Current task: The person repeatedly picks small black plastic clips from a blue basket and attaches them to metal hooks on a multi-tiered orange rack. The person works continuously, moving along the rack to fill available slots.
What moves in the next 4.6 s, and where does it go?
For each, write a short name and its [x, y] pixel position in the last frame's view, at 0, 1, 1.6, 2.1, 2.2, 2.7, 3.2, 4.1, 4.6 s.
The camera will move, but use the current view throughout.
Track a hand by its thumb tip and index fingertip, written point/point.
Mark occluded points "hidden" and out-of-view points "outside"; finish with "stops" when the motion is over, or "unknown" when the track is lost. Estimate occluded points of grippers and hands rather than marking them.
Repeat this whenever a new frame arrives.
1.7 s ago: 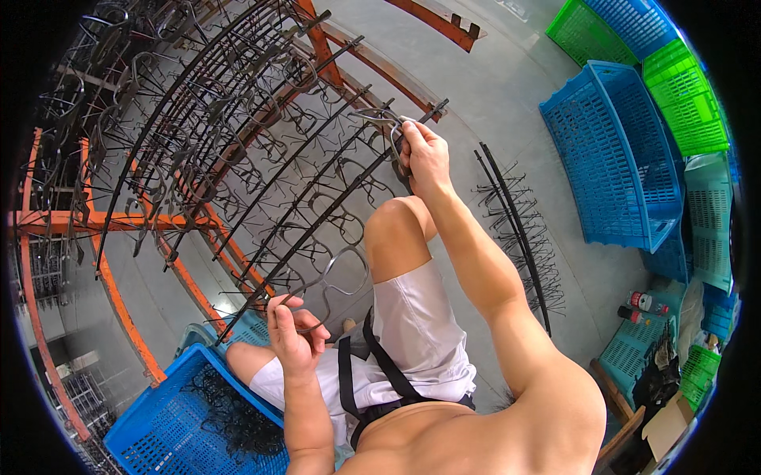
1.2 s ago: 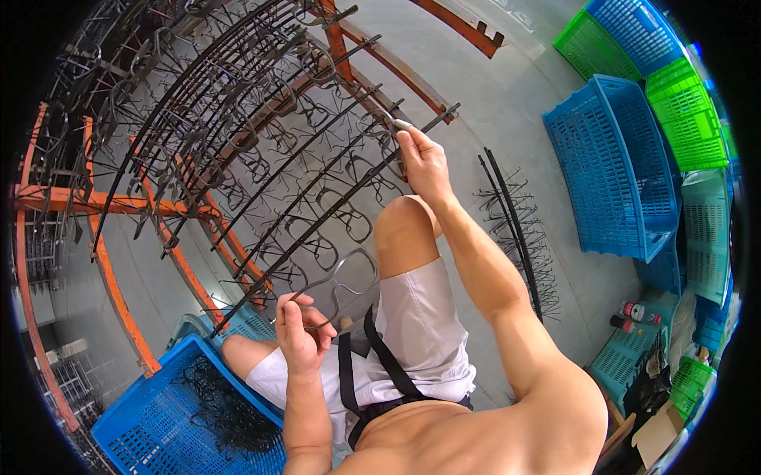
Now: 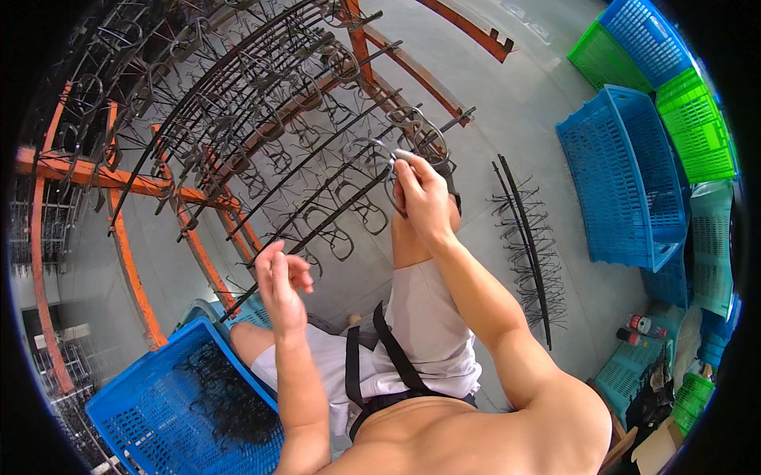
dark eyeglass frame: [383, 166] [372, 161] [362, 169] [360, 168] [359, 167] [360, 167] [375, 161] hidden hidden
dark eyeglass frame: hidden hidden hidden hidden hidden hidden hidden [235, 334] [188, 377]
left hand: [273, 256]/[283, 245] [221, 309]/[228, 305] [222, 307]/[231, 300] [223, 302]/[231, 296] [223, 301]/[231, 295] [223, 301]/[231, 295] [213, 361]/[215, 359] [241, 339]/[227, 329] [202, 372]/[196, 371]
right hand: [400, 164]/[392, 161] [388, 151]/[378, 153] [369, 162]/[371, 155] [371, 160]/[370, 155] [371, 159]/[372, 153] [371, 157]/[372, 152] [385, 145]/[385, 139] [345, 274]/[334, 246] [256, 373]/[248, 364]

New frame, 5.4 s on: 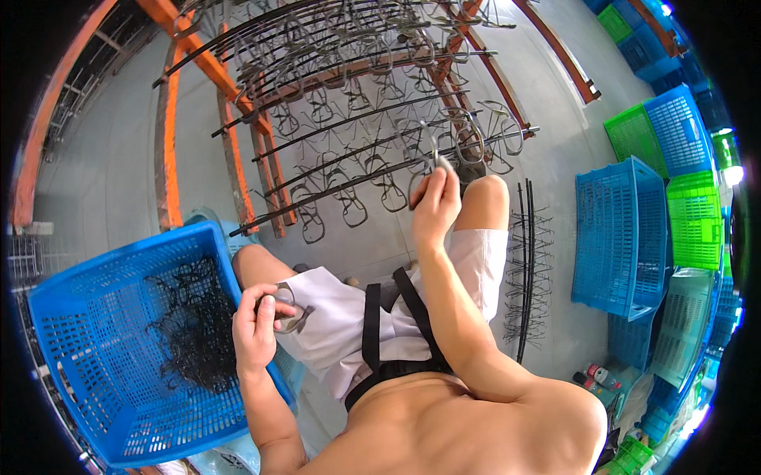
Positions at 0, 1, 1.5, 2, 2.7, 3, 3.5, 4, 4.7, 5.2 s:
dark eyeglass frame: [426, 160] [406, 146] [409, 147] [413, 144] [419, 148] stops
dark eyeglass frame: [285, 309] [312, 251] [338, 236] [346, 228] [352, 258] [392, 201] [378, 164] [372, 164] stops
dark eyeglass frame: [293, 316] [316, 300] [330, 274] [338, 274] [340, 272] [308, 269] [278, 267] [305, 264] [322, 262] [325, 255]
left hand: [269, 298]/[272, 287] [272, 291]/[287, 288] [308, 289]/[320, 275] [323, 275]/[332, 264] [329, 253]/[334, 239] [299, 261]/[296, 246] [253, 282]/[260, 282] [278, 275]/[286, 278] [278, 270]/[296, 270] [281, 264]/[299, 263]
right hand: [438, 170]/[431, 159] [421, 148]/[417, 140] [418, 150]/[419, 141] [423, 147]/[422, 139] [386, 228]/[392, 202] [390, 194]/[384, 185] [391, 158]/[386, 154] [390, 156]/[383, 149] [371, 163]/[376, 150] [375, 160]/[379, 149]

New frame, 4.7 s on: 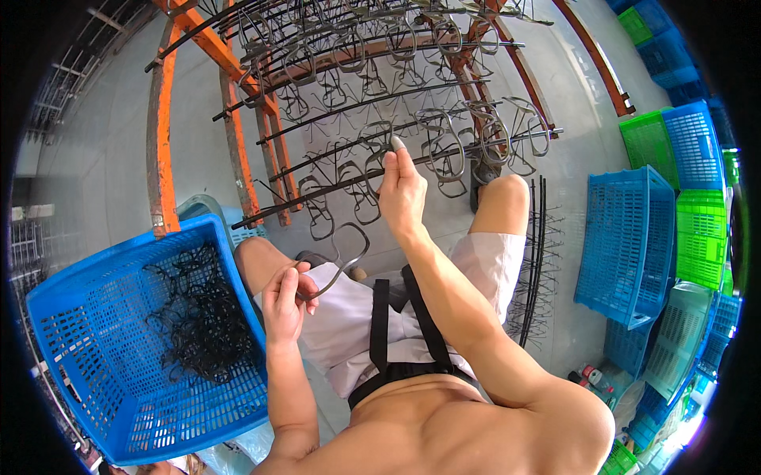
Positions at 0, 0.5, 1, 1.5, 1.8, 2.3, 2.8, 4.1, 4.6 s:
dark eyeglass frame: [334, 261] [338, 255] [344, 272] [349, 167] [341, 170] [321, 177] [335, 174] [346, 182] [334, 179]
left hand: [287, 269]/[305, 268] [290, 265]/[309, 262] [303, 248]/[321, 253] [323, 214]/[333, 217] [309, 195]/[317, 189] [305, 194]/[318, 189] [321, 186]/[328, 191] [232, 280]/[225, 288] [206, 318]/[215, 314]
right hand: [390, 155]/[396, 141] [395, 152]/[399, 140] [368, 247]/[361, 228] [360, 187]/[364, 168] [357, 170]/[353, 166] [329, 180]/[334, 161] [343, 176]/[349, 158] [348, 202]/[363, 167] [263, 306]/[251, 283]

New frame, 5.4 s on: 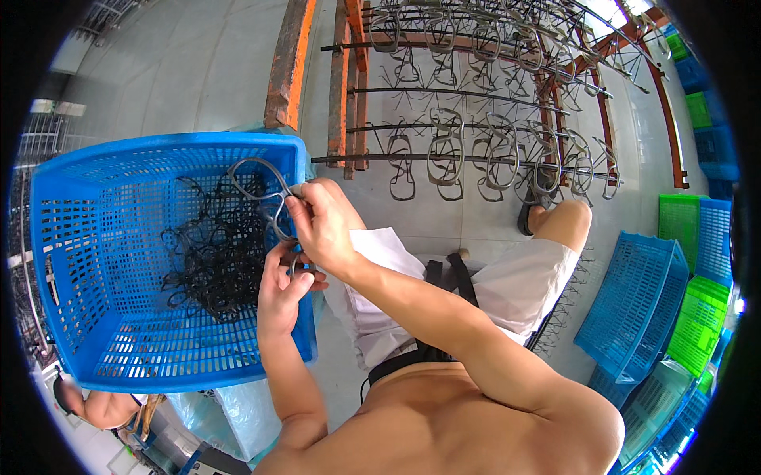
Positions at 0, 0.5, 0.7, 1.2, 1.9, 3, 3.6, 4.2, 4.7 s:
black rod with wire hooks: [470, 158] [470, 158] [470, 158] [470, 158] [470, 158] [480, 159] [518, 72] hidden hidden
dark eyeglass frame: [269, 196] [356, 161] [390, 146] [390, 143] [372, 143] hidden hidden hidden hidden
dark eyeglass frame: [297, 261] [263, 235] [256, 210] [256, 214] [269, 233] hidden hidden hidden hidden
left hand: [298, 265]/[295, 246] [248, 274]/[248, 263] [248, 241]/[250, 226] [250, 233]/[261, 229] [267, 235]/[277, 234] [340, 163]/[336, 150] unknown
right hand: [290, 203]/[295, 195] [392, 181]/[394, 175] [409, 156]/[409, 147] [406, 143]/[405, 136] [378, 145]/[389, 129] [623, 192]/[626, 186] [709, 240]/[716, 238] unknown

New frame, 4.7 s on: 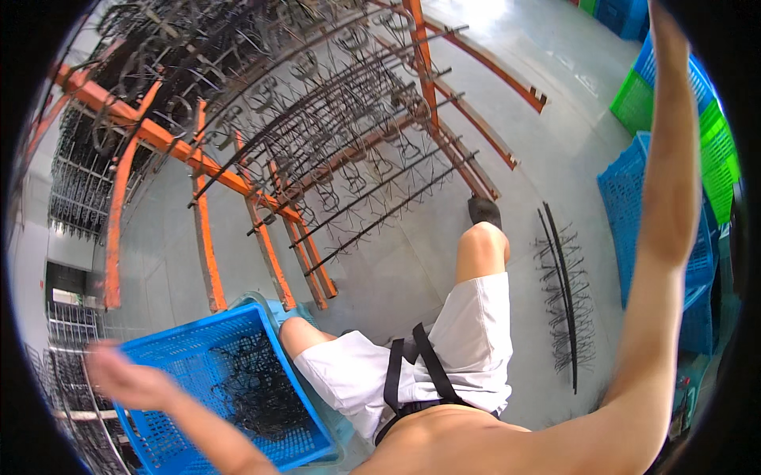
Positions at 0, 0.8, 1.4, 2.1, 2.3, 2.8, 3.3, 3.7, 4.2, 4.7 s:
black rod with wire hooks: [390, 211] [397, 235] [423, 226] [404, 230] [421, 212] [396, 240] stops
dark eyeglass frame: hidden hidden hidden hidden hidden [266, 364] [326, 299] [513, 154] [479, 170] [472, 167]
left hand: [111, 349]/[106, 345] [318, 271]/[326, 277] [310, 281]/[316, 286] [301, 296]/[315, 305] [267, 353]/[270, 361] [279, 376]/[275, 376] [282, 358]/[270, 351] [269, 365]/[270, 364] [248, 379]/[254, 381] [281, 406]/[278, 406]

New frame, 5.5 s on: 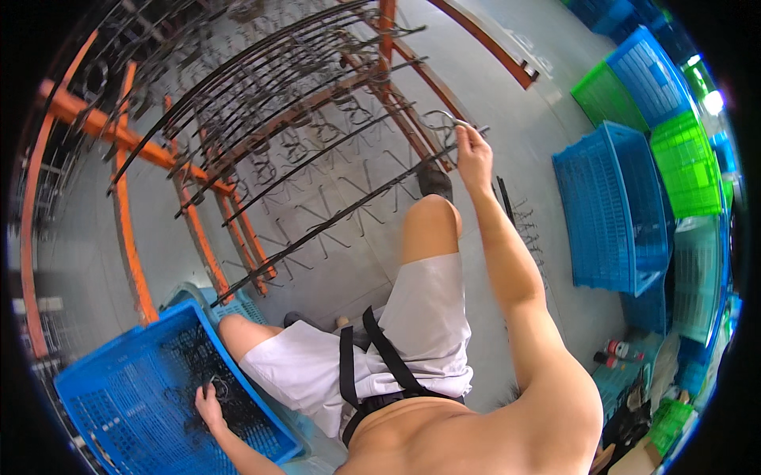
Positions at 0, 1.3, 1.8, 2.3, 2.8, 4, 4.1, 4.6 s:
dark eyeglass frame: [214, 387] [402, 167] [414, 153] [410, 152] [400, 157] [410, 162] stops
dark eyeglass frame: hidden hidden [205, 374] [212, 373] [213, 372] [191, 365] [193, 376] [220, 290]
left hand: [210, 384]/[205, 381] [182, 389]/[173, 385] [191, 372]/[191, 368] [202, 367]/[199, 361] [204, 366]/[200, 360] [186, 384]/[190, 377] [188, 392]/[195, 386] [205, 380]/[195, 373]
right hand: [462, 129]/[460, 128] [416, 175]/[405, 177] [434, 147]/[423, 148] [428, 147]/[422, 143] [414, 154]/[412, 146] [418, 151]/[418, 137] [313, 233]/[309, 218] [246, 304]/[244, 291]

